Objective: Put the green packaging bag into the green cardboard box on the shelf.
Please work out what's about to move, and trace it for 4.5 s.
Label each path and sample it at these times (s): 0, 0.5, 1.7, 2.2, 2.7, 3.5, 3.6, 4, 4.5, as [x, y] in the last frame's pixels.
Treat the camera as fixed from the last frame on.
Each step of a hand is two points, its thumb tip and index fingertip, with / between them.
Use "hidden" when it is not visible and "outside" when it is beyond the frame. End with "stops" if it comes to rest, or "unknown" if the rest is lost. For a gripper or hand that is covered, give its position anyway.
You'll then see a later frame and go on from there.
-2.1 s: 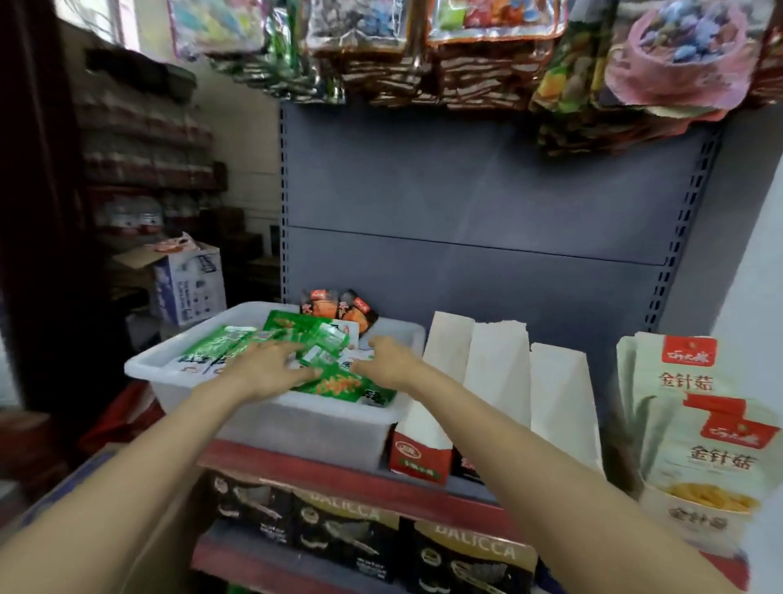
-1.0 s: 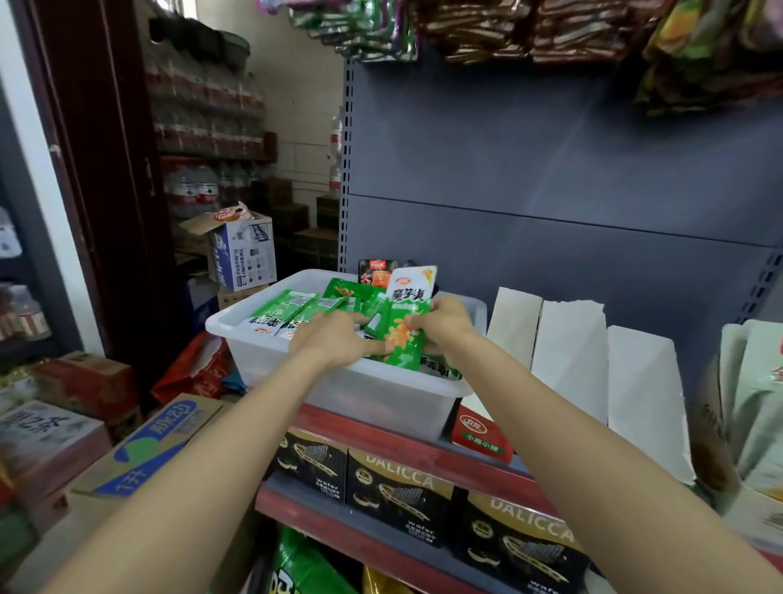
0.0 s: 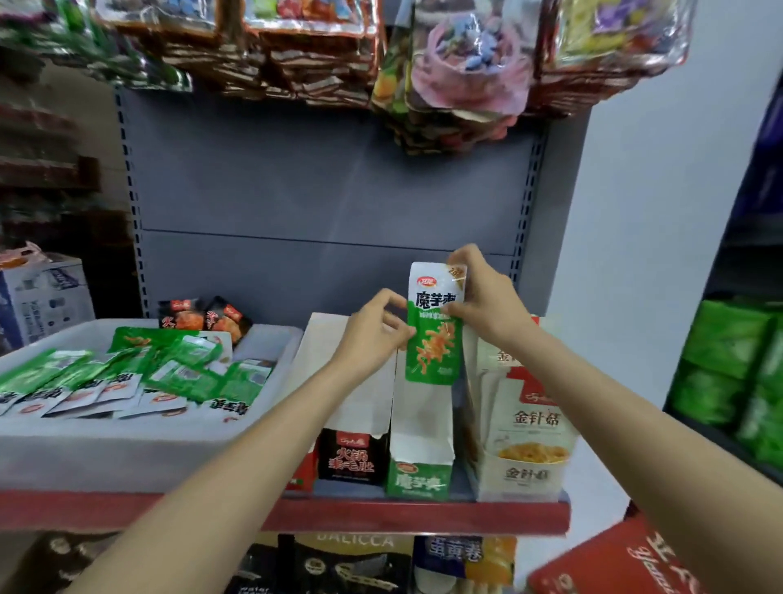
green and white snack packet: [434, 323] [424, 337] [422, 379] [422, 373] [433, 376] [417, 375] stops
green and white snack packet: [239, 389] [239, 389] [239, 389] [239, 389] [239, 389] [239, 389] [239, 389] [227, 405] [238, 338]
left hand: [410, 328]/[408, 311] [406, 333]/[402, 328] [414, 327]/[421, 312] [418, 332]/[419, 331] [429, 342]/[437, 325] [180, 356]/[181, 344] [163, 372]/[163, 352] [169, 400]/[170, 349] [210, 353]/[208, 337]
right hand: [447, 308]/[448, 268] [449, 311]/[458, 297] [466, 339]/[467, 327] [466, 341]/[469, 334] [466, 340]/[469, 334] [252, 356]/[254, 332] [216, 379]/[231, 353] [199, 401]/[219, 400] [271, 295]/[260, 312]

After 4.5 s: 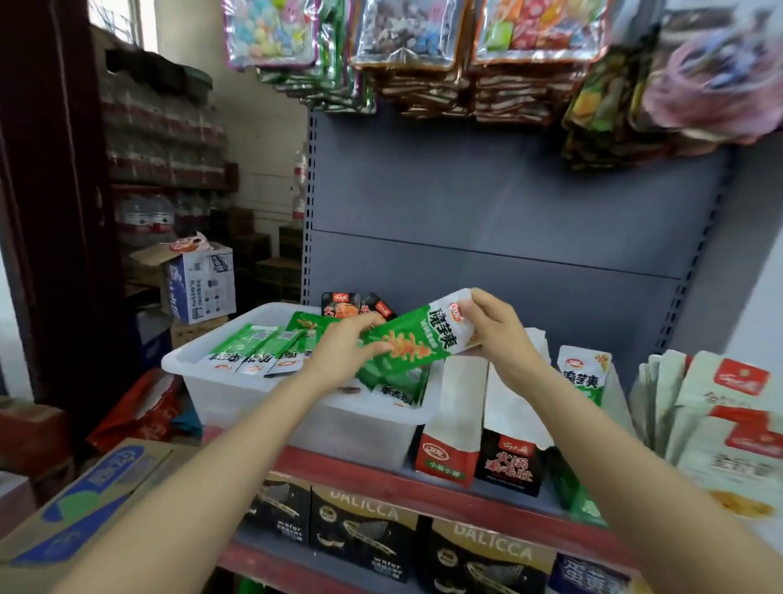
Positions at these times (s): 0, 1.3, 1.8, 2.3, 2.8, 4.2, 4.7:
green and white snack packet: [420, 336] [633, 354] [613, 393] [601, 413] [599, 413] [590, 395] [590, 395]
green and white snack packet: hidden [409, 382] [409, 382] [409, 382] [409, 382] [393, 390] [430, 335]
left hand: [392, 346]/[389, 331] [581, 413]/[571, 357] [582, 413]/[566, 355] [584, 413]/[568, 356] [580, 383]/[568, 355] [351, 376]/[338, 342] [406, 341]/[401, 317]
right hand: [458, 301]/[452, 315] [635, 317]/[647, 311] [617, 348]/[605, 340] [602, 360]/[586, 351] [614, 364]/[580, 345] [377, 391]/[383, 375] [474, 311]/[460, 294]

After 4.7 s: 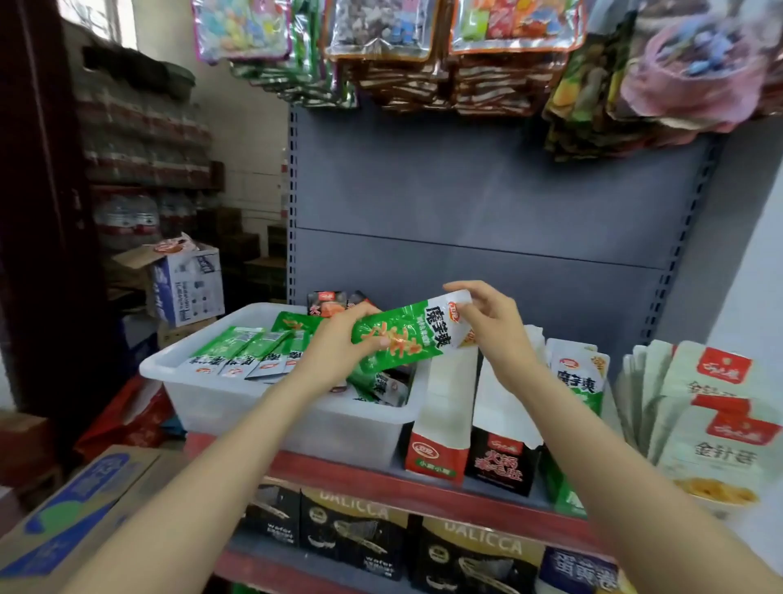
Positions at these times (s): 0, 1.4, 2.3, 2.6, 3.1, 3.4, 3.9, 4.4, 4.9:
green and white snack packet: [414, 332] [578, 405] [584, 406] [584, 406] [584, 406] [584, 406] [584, 406] hidden hidden
green and white snack packet: [377, 385] [377, 385] [377, 385] [351, 366] [343, 344] [408, 320] [625, 329] [605, 391] [589, 411]
left hand: [390, 339]/[385, 314] [562, 386]/[548, 352] [347, 361]/[343, 339] [342, 378]/[340, 337] [326, 335]/[312, 336] [376, 325]/[363, 345] [544, 354]/[530, 322] [565, 400]/[546, 359] [567, 387]/[552, 360]
right hand: [458, 306]/[444, 290] [592, 357]/[577, 350] [391, 355]/[389, 335] [376, 378]/[375, 371] [368, 325]/[376, 344] [441, 306]/[437, 309] [647, 293]/[644, 274] [607, 340]/[589, 333] [596, 354]/[573, 343]

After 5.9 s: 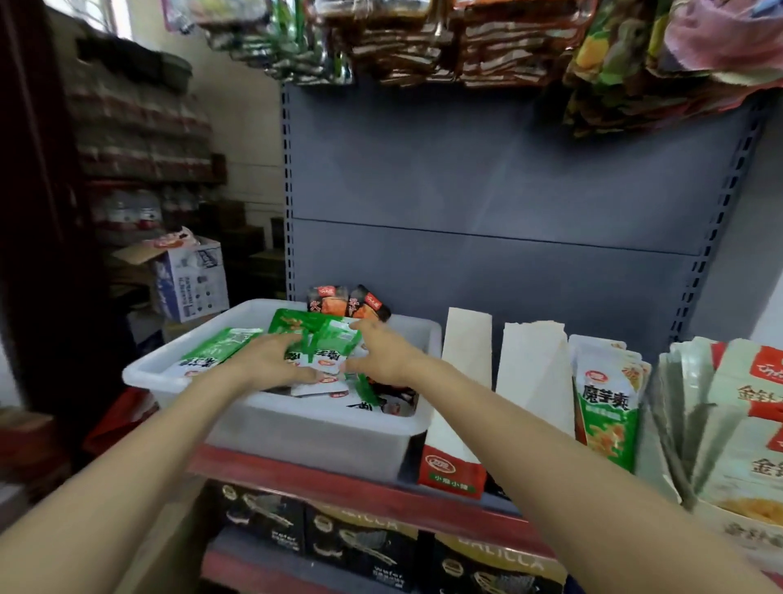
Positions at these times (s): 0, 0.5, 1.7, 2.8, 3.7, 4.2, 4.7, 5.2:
green and white snack packet: [330, 347] [324, 351] [643, 332] [608, 430] stops
green and white snack packet: hidden hidden [334, 370] [334, 370] [312, 359] [364, 333] [541, 321] [647, 358]
left hand: [321, 377]/[301, 335] [319, 380]/[308, 342] [559, 360]/[545, 341] [525, 351]/[525, 339] [302, 367]/[298, 355] [348, 364]/[340, 328] [496, 344]/[498, 322] [589, 398]/[560, 346]
right hand: [340, 365]/[353, 319] [349, 350]/[358, 369] [654, 305]/[657, 267] [563, 343]/[561, 342] [342, 374]/[339, 375] [404, 318]/[397, 331] [557, 304]/[570, 278] [634, 331]/[638, 305]

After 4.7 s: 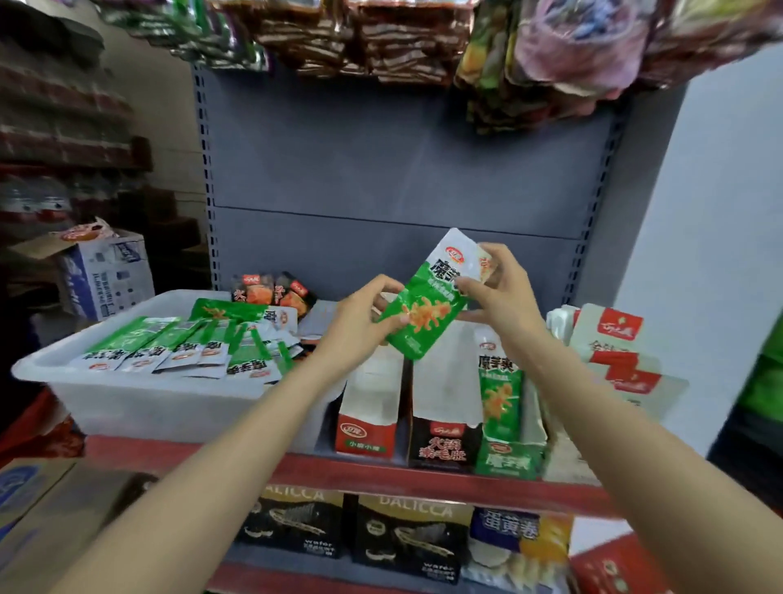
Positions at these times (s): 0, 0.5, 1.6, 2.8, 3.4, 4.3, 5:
green and white snack packet: [434, 293] [523, 322] [508, 399] [508, 399] [508, 399] [508, 399] hidden
green and white snack packet: [248, 355] [248, 355] [248, 355] [294, 322] [509, 305] [514, 355] [507, 400]
left hand: [406, 318]/[407, 297] [489, 362]/[469, 320] [402, 311]/[408, 300] [274, 342]/[274, 308] [479, 323]/[480, 308] [492, 354]/[491, 311] [379, 328]/[384, 333]
right hand: [456, 280]/[465, 256] [520, 302]/[524, 279] [447, 313]/[447, 312] [339, 291]/[329, 304] [544, 291]/[547, 256] [533, 322]/[520, 290] [427, 332]/[420, 324]

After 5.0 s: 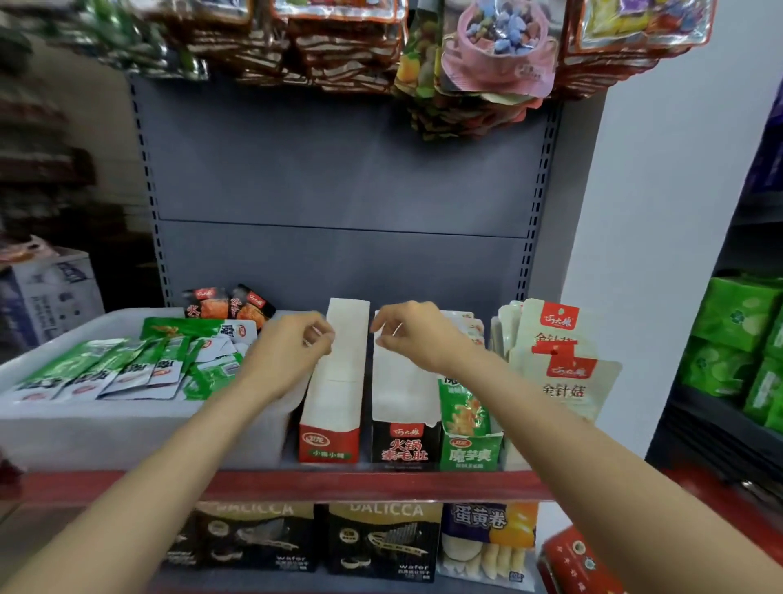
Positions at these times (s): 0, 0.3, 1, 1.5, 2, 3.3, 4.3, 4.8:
green and white snack packet: [213, 377] [213, 377] [205, 379] [257, 325] [463, 328] [460, 395] stops
green and white snack packet: hidden hidden hidden [224, 392] [224, 392] [224, 392] [212, 387] [199, 358]
left hand: [329, 335]/[335, 340] [216, 375]/[210, 348] [199, 393]/[209, 359] [240, 325]/[224, 335] [447, 340]/[441, 324] [420, 321]/[422, 315] [190, 395]/[177, 349] [179, 343]/[174, 343]
right hand: [377, 335]/[371, 329] [265, 364]/[259, 348] [208, 399]/[219, 372] [286, 308]/[274, 309] [470, 309]/[481, 287] [454, 317]/[447, 314] [221, 393]/[212, 374] [217, 339]/[226, 352]

